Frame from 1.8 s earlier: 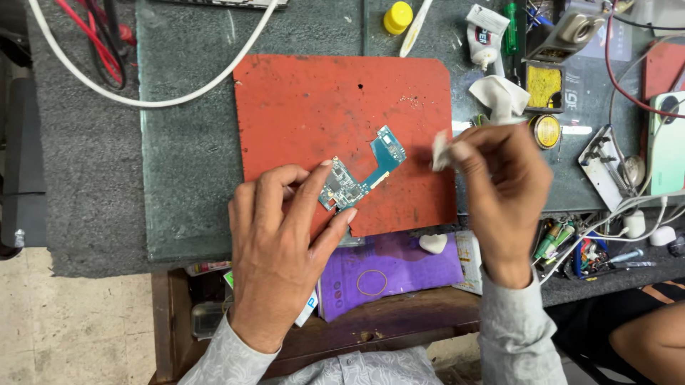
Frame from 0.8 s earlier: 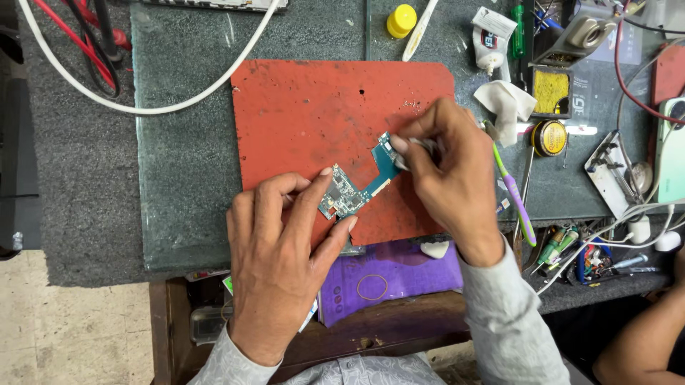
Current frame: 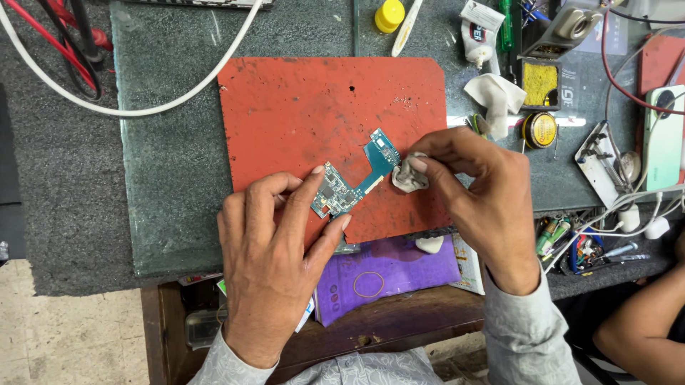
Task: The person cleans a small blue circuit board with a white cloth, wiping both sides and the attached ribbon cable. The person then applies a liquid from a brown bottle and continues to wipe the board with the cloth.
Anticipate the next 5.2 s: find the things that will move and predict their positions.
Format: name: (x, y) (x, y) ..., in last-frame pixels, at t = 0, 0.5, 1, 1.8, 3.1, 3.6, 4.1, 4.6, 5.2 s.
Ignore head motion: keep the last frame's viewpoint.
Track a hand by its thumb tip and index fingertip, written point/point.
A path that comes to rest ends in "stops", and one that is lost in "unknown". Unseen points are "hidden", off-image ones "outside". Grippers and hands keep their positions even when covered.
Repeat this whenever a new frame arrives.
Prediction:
small blue circuit board: (356, 185) (353, 183) (351, 183) (353, 184) (339, 195) (337, 194) (334, 198) (331, 198) (324, 197)
small white wiping cloth: (410, 173) (402, 167) (393, 158) (391, 158) (352, 188) (354, 177) (342, 185) (342, 186) (333, 196)
right hand: (419, 161)/(415, 149) (399, 151)/(403, 142) (389, 137)/(392, 127) (384, 131)/(385, 119) (365, 182)/(363, 180) (367, 188)/(363, 183) (352, 179)/(347, 175) (354, 177)/(342, 173) (348, 186)/(337, 181)

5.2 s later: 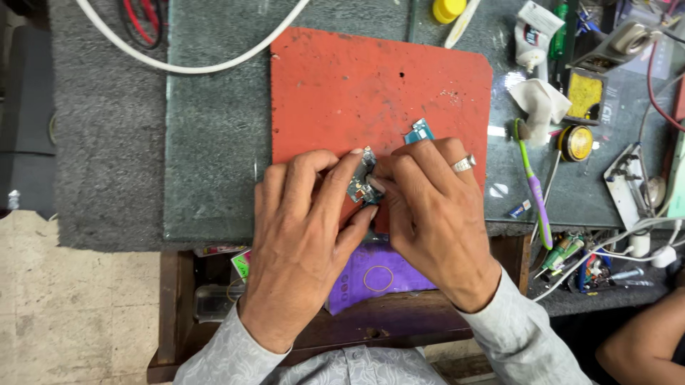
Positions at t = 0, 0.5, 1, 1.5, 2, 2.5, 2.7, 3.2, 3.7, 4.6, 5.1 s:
small blue circuit board: (365, 182) (354, 181) (356, 177) (355, 168) (355, 165) (355, 157) (354, 167) (354, 153) (354, 166) (352, 167) (385, 180)
small white wiping cloth: (374, 182) (389, 182) (388, 183) (386, 186) (389, 187) (383, 181) (387, 190) (384, 177) (389, 189) (385, 184) (373, 171)
left hand: (370, 217)/(355, 153) (365, 218)/(342, 173) (364, 217)/(342, 172) (361, 219)/(340, 177) (363, 215)/(339, 177) (362, 216)/(338, 184) stops
right hand: (388, 174)/(381, 167) (368, 173)/(373, 166) (371, 182)/(375, 176) (367, 184)/(372, 176) (362, 184)/(369, 178) (365, 182)/(372, 178) (360, 184)/(367, 178) (365, 178)/(371, 174) (370, 185)/(373, 180) (359, 183)/(362, 177) (354, 178)/(354, 169)

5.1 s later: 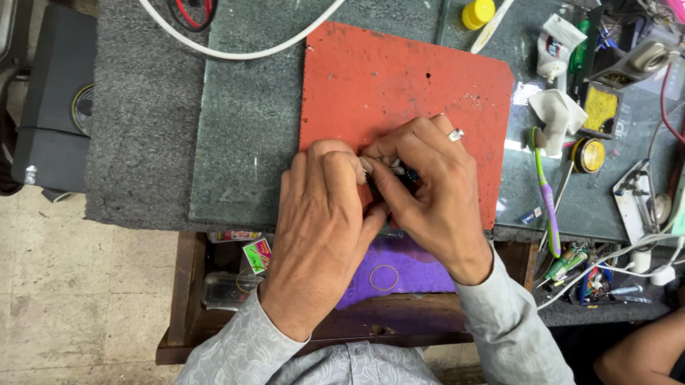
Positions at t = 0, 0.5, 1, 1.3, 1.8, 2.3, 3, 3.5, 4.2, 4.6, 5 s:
small blue circuit board: (408, 175) (378, 161) (416, 173) (409, 183) (395, 189) (397, 182) (387, 170) (411, 181) (423, 169) (414, 163) (407, 156)
small white wiping cloth: (396, 166) (405, 182) (455, 209) (429, 172) (403, 165) (407, 173) (388, 195) (452, 172) (444, 192) (424, 190) (411, 174)
left hand: (381, 212)/(359, 173) (382, 212)/(357, 174) (392, 215)/(376, 153) (389, 217)/(386, 157) (391, 219)/(379, 161) (389, 216)/(380, 156) (387, 217)/(379, 155) (390, 216)/(380, 154) (393, 218)/(400, 154) (403, 218)/(390, 165) (397, 219)/(386, 168)
right hand: (376, 172)/(378, 163) (383, 181)/(387, 177) (460, 204)/(466, 197) (444, 197)/(443, 181) (408, 168)/(453, 158) (434, 191)/(422, 175) (412, 187)/(394, 180) (469, 197)/(459, 172) (451, 206)/(454, 177) (421, 199)/(433, 181) (410, 183)/(418, 171)

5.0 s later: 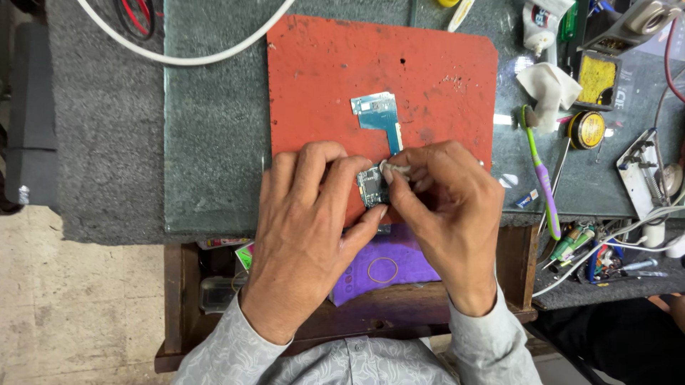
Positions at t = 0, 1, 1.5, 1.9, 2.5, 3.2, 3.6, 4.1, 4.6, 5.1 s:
small white wiping cloth: (393, 171) (397, 176) (400, 151) (409, 171) (409, 166) (409, 161) (407, 185) (388, 199) (378, 209) (406, 186)
left hand: (381, 218)/(363, 168) (375, 214)/(357, 162) (376, 217)/(358, 168) (378, 218)/(359, 169) (376, 217)/(360, 166) (376, 217)/(359, 169) (372, 224)/(363, 167) stops
right hand: (393, 180)/(400, 167) (389, 167)/(400, 161) (405, 157)/(415, 154) (418, 185)/(424, 171) (420, 189)/(396, 160) (436, 176)/(426, 169) (413, 193)/(419, 184) (391, 206)/(392, 193) (400, 203)/(380, 188) (423, 198)/(409, 189)

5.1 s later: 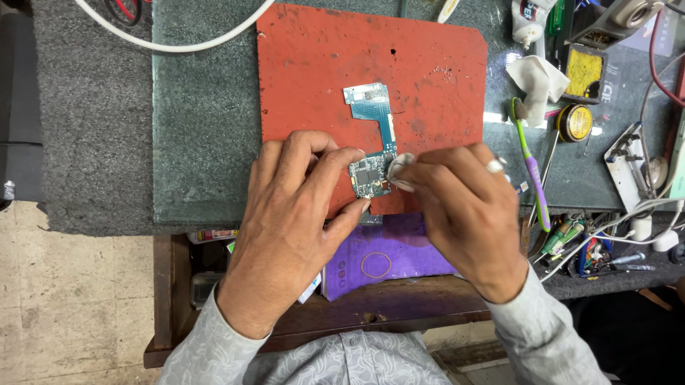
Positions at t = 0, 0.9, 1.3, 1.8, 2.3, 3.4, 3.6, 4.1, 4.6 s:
small white wiping cloth: (400, 171) (361, 189) (357, 185) (384, 145) (481, 170) (401, 157) (400, 157) (406, 164) (401, 148)
left hand: (363, 211)/(357, 156) (343, 192)/(352, 154) (341, 189)/(354, 155) (341, 188)/(356, 151) (376, 208)/(363, 156) (378, 206)/(371, 152) (376, 201)/(369, 146) (377, 201)/(367, 145) (378, 208)/(371, 154)
right hand: (417, 184)/(403, 174) (370, 194)/(367, 178) (365, 188)/(362, 173) (399, 151)/(404, 141) (486, 176)/(493, 173) (405, 163)/(415, 156) (408, 167)/(415, 153) (412, 162)/(417, 153) (406, 156)/(414, 144)

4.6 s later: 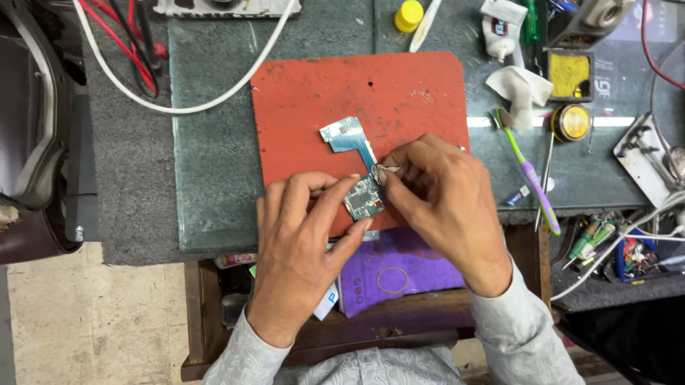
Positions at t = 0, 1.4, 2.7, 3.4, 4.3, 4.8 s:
small blue circuit board: (363, 175) (381, 178) (389, 187) stops
small white wiping cloth: (383, 173) (417, 196) (404, 166) (430, 186) (441, 176) (424, 194)
left hand: (368, 228)/(354, 182) (379, 239)/(368, 208) (399, 219)/(380, 168) stops
right hand: (388, 180)/(395, 168) (430, 204)/(432, 191) (437, 203)/(402, 161) (449, 198)/(434, 170) (465, 196)/(440, 165) (463, 231)/(426, 196)

